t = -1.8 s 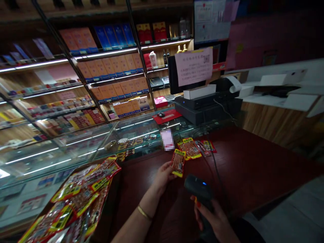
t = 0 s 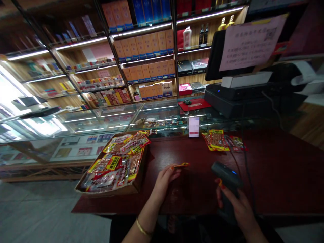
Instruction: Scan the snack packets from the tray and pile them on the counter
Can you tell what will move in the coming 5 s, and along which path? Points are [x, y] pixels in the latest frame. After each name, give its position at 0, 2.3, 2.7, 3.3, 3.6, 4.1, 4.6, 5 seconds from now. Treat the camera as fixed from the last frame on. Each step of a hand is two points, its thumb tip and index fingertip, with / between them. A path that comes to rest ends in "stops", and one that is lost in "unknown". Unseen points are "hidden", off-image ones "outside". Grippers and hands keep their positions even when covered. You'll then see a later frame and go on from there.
handheld barcode scanner: [227, 178] hidden hidden [228, 183] [224, 183] [218, 184] [223, 183] [221, 182]
yellow-edged snack packet: [179, 165] [224, 134] [227, 138] stops
small clear dark-snack packet: hidden hidden hidden [147, 143] [183, 157] [185, 161] stops
left hand: [172, 167]/[178, 167] [236, 143]/[230, 132] [158, 150]/[161, 141] [142, 150]/[143, 141] [181, 164]/[184, 151] [181, 168]/[187, 156] [179, 168]/[184, 151] [178, 167]/[185, 151]

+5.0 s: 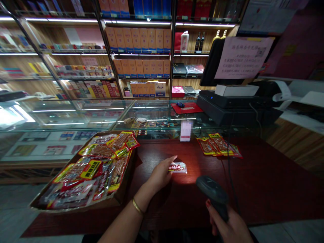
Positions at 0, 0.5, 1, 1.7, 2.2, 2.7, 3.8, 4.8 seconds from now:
handheld barcode scanner: [213, 192] [206, 186] [217, 180] [228, 182] [228, 184] [228, 185] [210, 190] [224, 183]
small clear dark-snack packet: [177, 167] [178, 168] [178, 169] [211, 144] [209, 146] stops
yellow-edged snack packet: [83, 171] [83, 171] [83, 171] [83, 171] [84, 168] [85, 164] [171, 159] [183, 162]
left hand: [168, 173]/[176, 157] [168, 173]/[177, 157] [171, 176]/[179, 165] [216, 149]/[218, 144] [107, 171]/[108, 161] [83, 167]/[80, 165] [169, 169]/[172, 160] [178, 169]/[183, 158]
right hand: [207, 202]/[211, 220] [201, 195]/[205, 213] [212, 188]/[208, 188] [225, 188]/[214, 187] unknown

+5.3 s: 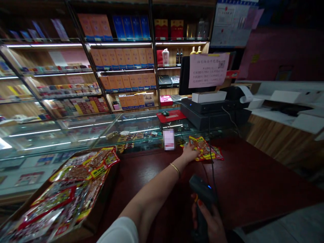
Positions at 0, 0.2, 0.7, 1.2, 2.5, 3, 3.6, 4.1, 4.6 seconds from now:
handheld barcode scanner: [204, 190] [202, 193] [203, 195] [203, 196] [184, 201] [184, 198] [199, 192] [202, 195] [201, 195]
small clear dark-snack packet: hidden hidden hidden [18, 235] [157, 177] [158, 176] [189, 147] [192, 148] [192, 148]
red-edged snack packet: [48, 207] [48, 207] [48, 207] [48, 207] [48, 207] [48, 207] [48, 207] [48, 207] [67, 206]
left hand: [200, 153]/[200, 147] [183, 167]/[182, 152] [51, 235]/[47, 213] outside/[40, 235] [148, 185]/[155, 182] [147, 183]/[154, 181] [191, 151]/[189, 146] [114, 186]/[120, 175] [60, 213]/[71, 198]
right hand: [198, 200]/[193, 199] [197, 204]/[194, 201] [198, 205]/[196, 204] [196, 205]/[195, 204] [178, 214]/[182, 228] [177, 208]/[183, 222] [194, 202]/[189, 199] [195, 206]/[193, 204] [195, 209]/[195, 203]

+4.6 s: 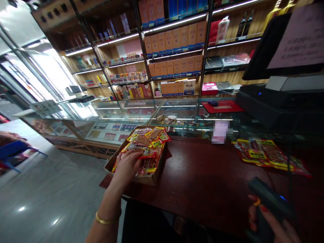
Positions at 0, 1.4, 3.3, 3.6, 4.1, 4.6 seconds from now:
handheld barcode scanner: [271, 199] [240, 202] hidden [269, 198] [246, 200] [250, 200]
red-edged snack packet: [145, 157] [198, 155] [264, 145] stops
small clear dark-snack packet: hidden [144, 161] [154, 153] [212, 159] [205, 161] [205, 162]
left hand: [140, 159]/[143, 153] [199, 151]/[200, 150] [152, 157]/[151, 157] [205, 159]/[208, 156] [200, 159]/[204, 159] [199, 160]/[203, 160]
right hand: [261, 209]/[256, 203] [233, 215]/[234, 229] unknown

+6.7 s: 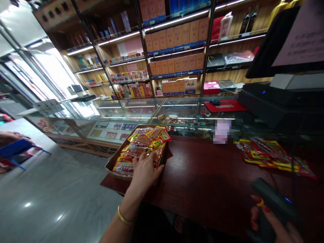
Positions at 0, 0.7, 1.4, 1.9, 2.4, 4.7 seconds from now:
handheld barcode scanner: [275, 200] [272, 198] [243, 204] [244, 204] [247, 203] hidden
yellow-edged snack packet: [156, 157] [207, 142] [209, 159] [208, 159] [208, 159] [246, 149]
left hand: [164, 164]/[156, 153] [202, 145]/[203, 144] [205, 156]/[203, 163] [206, 158]/[201, 162] [206, 157]/[203, 162] [158, 167]/[157, 157]
right hand: [266, 210]/[259, 204] [259, 205]/[252, 198] [238, 215]/[239, 229] [238, 213]/[242, 231] [241, 213]/[243, 229] unknown

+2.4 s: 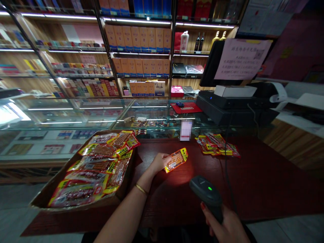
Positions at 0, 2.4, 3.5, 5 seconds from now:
handheld barcode scanner: [206, 193] hidden [219, 194] [220, 183]
yellow-edged snack packet: [176, 160] [204, 145] stops
yellow-edged snack packet: [118, 173] [118, 173] [185, 160] [181, 167]
left hand: [174, 158]/[172, 164] [123, 183]/[121, 170] [174, 165]/[180, 152] [174, 167]/[178, 159]

